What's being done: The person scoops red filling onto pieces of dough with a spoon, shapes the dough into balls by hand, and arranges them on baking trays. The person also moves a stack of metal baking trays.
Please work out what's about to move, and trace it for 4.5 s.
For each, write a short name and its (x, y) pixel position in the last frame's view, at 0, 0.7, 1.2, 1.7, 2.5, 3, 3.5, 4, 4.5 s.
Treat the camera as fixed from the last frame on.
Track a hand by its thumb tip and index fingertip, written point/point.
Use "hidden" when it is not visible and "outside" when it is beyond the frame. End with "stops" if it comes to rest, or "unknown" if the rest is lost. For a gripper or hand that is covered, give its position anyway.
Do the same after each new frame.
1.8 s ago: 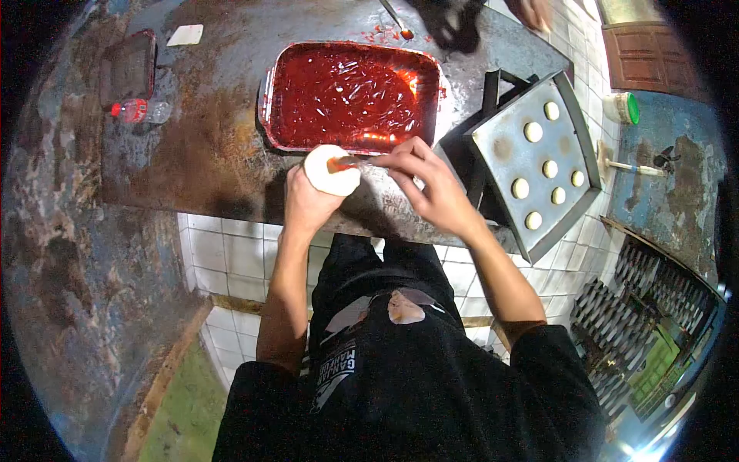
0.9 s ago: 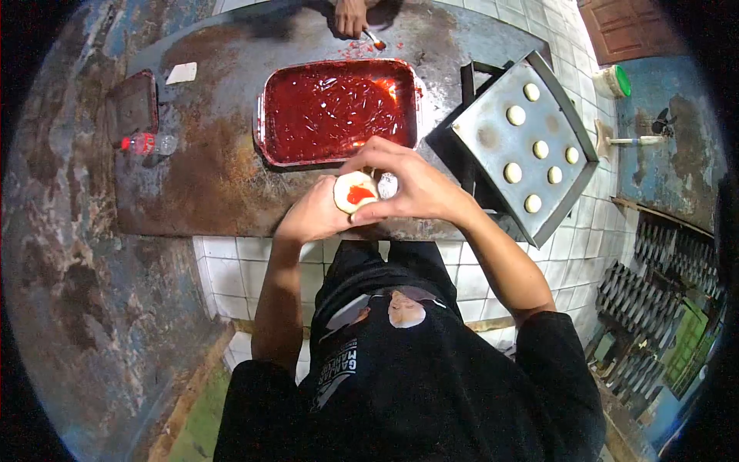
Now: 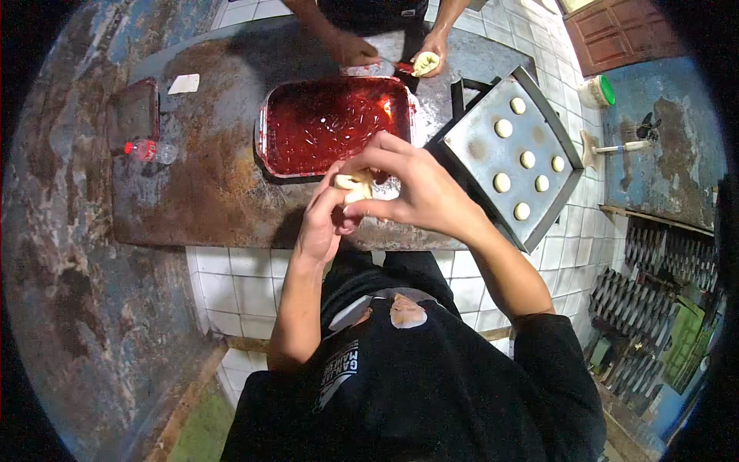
metal spoon: (400, 221) (400, 221) (400, 221) (400, 221) (400, 221) (398, 222) (377, 142) (513, 170) (431, 202)
pale dough ball: (354, 188) (374, 181) (463, 177) (476, 190) (478, 159) (479, 146) stops
left hand: (342, 177)/(358, 165) (378, 172)/(382, 160) (555, 179)/(553, 150) (563, 181)/(563, 145) (422, 205)/(394, 164) (324, 227)/(288, 206) (305, 234)/(273, 215) (376, 229)/(354, 205) (428, 240)/(407, 217)
right hand: (356, 204)/(356, 171) (398, 193)/(392, 165) (520, 169)/(512, 137) (579, 205)/(569, 188) (471, 153)/(473, 126) (403, 217)/(403, 209) (387, 138)/(390, 140) (525, 167)/(524, 172) (455, 207)/(454, 199)

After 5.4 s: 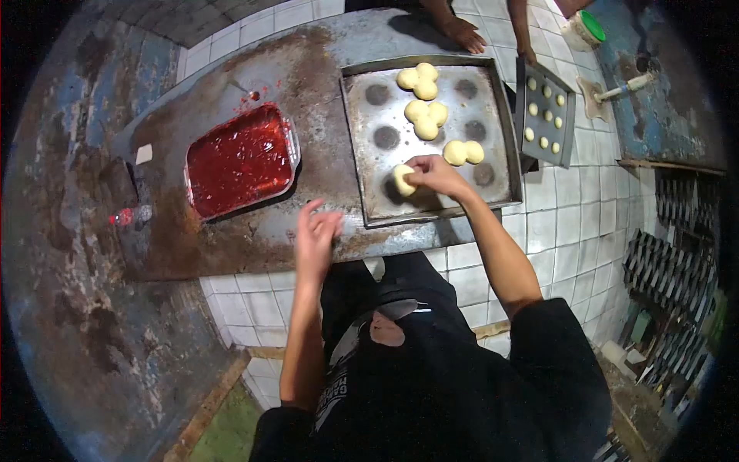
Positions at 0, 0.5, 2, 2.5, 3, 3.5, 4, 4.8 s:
metal spoon: hidden hidden (261, 182) (206, 219) (309, 222) hidden hidden hidden
pale dough ball: (404, 179) (275, 198) (190, 242) (207, 235) (233, 246) (227, 272) (171, 312) (146, 317)
left hand: (332, 211)/(322, 197) (244, 177)/(267, 176) (195, 238)/(194, 231) (217, 228)/(212, 223) (239, 244)/(220, 238) (246, 278)/(235, 244) (175, 298)/(180, 277) (148, 303)/(151, 284)
right hand: (406, 177)/(405, 170) (268, 171)/(273, 169) (274, 182)/(268, 175) (221, 213)/(215, 211) (318, 223)/(318, 216) (225, 286)/(213, 251) (171, 336)/(137, 302) (144, 340)/(118, 313)

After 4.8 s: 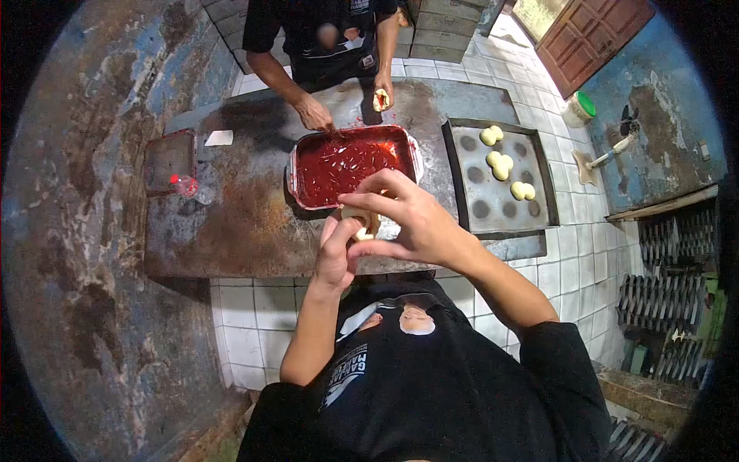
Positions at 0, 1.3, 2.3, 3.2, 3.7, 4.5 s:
pale dough ball: (360, 223) (345, 210) (433, 197) (551, 164) (562, 170) (484, 208)
left hand: (354, 214)/(360, 197) (340, 211)/(347, 194) (438, 178)/(438, 168) (584, 158)/(579, 143) (584, 155)/(572, 130) (489, 213)/(471, 183)
right hand: (362, 245)/(347, 191) (352, 234)/(337, 200) (453, 217)/(446, 159) (565, 160)/(563, 144) (569, 163)/(562, 153) (490, 207)/(482, 195)

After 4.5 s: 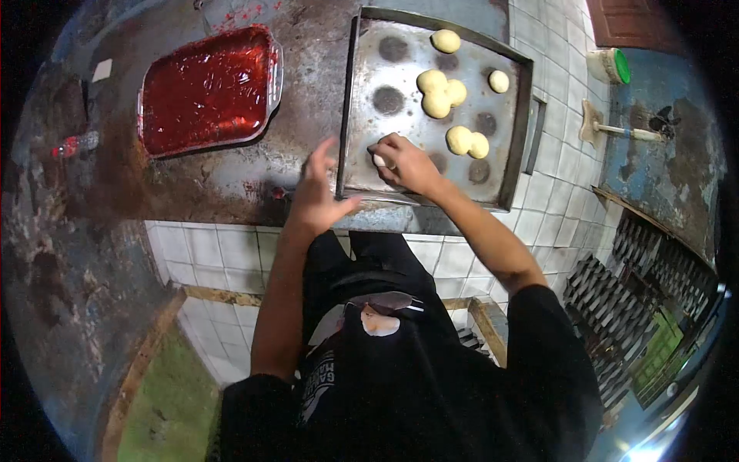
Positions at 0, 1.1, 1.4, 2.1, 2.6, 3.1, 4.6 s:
metal spoon: (288, 194) (288, 194) (288, 194) (288, 194) (288, 194) (250, 133) (267, 183)
pale dough ball: (477, 146) (488, 186) (426, 146) (129, 174) (177, 191) (158, 195) (155, 181)
left hand: (356, 192)/(332, 139) (469, 155)/(466, 141) (426, 100)/(425, 126) (83, 155)/(99, 160) (179, 202)/(175, 176) (157, 203)/(152, 192) (159, 191)/(155, 179)
right hand: (383, 167)/(376, 144) (496, 202)/(491, 178) (420, 162)/(427, 141) (98, 142)/(116, 140) (227, 153)/(255, 161) (258, 142)/(252, 126) (239, 193)/(246, 168)

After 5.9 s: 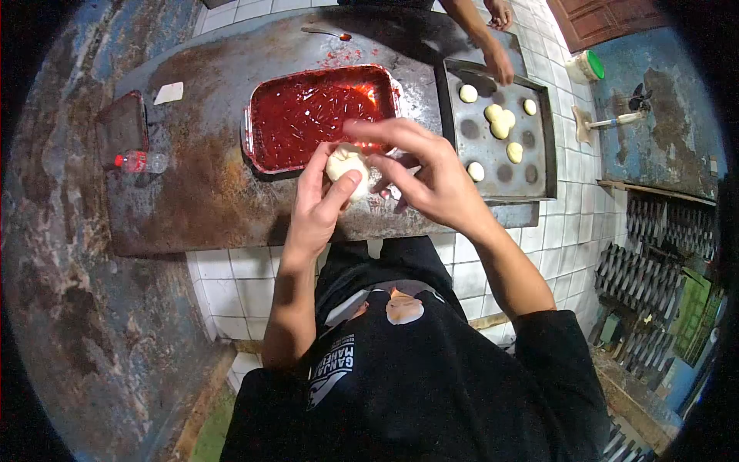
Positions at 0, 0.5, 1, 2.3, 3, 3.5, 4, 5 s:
metal spoon: (398, 199) (398, 199) (398, 199) (398, 199) (398, 199) hidden hidden (394, 141)
pale dough ball: (348, 171) (402, 136) (517, 146) hidden (471, 129) stops
pale dough ball: (514, 152) (514, 152) (514, 152) (514, 152) (515, 156) (474, 132) (388, 156) (294, 193)
left hand: (356, 169)/(351, 146) (434, 134)/(412, 109) (595, 150)/(585, 117) (455, 186)/(440, 165) (497, 156)/(484, 139) (466, 99)/(470, 121) (348, 116)/(361, 117) (307, 189)/(301, 177)
right hand: (369, 165)/(357, 128) (445, 129)/(426, 126) (563, 148)/(549, 124) (468, 129)/(462, 111) (521, 159)/(518, 150) (470, 120)/(473, 122) (393, 110)/(386, 123) (401, 138)/(396, 131)

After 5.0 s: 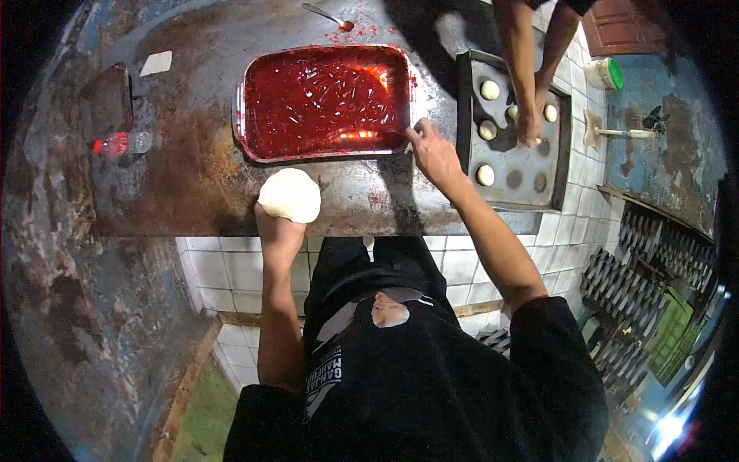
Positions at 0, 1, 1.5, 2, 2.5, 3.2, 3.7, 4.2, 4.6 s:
metal spoon: (404, 135) (365, 182) hidden hidden hidden hidden (423, 193) stops
pale dough ball: (290, 196) (325, 176) (368, 204) (379, 213) (441, 187) (629, 229) (566, 188) (550, 181) (539, 177)
left hand: (305, 195)/(298, 180) (342, 177)/(331, 163) (383, 216)/(376, 191) (387, 218)/(394, 185) (452, 190)/(438, 150) (643, 228)/(654, 193) (568, 190)/(568, 168) (515, 173)/(507, 144) (535, 143)/(535, 123)
right hand: (415, 137)/(410, 128) (391, 200)/(380, 185) (376, 244)/(372, 174) (394, 268)/(403, 166) (476, 184)/(445, 169) (631, 233)/(625, 214) (577, 196)/(579, 177) (515, 187)/(515, 159) (539, 129)/(543, 114)

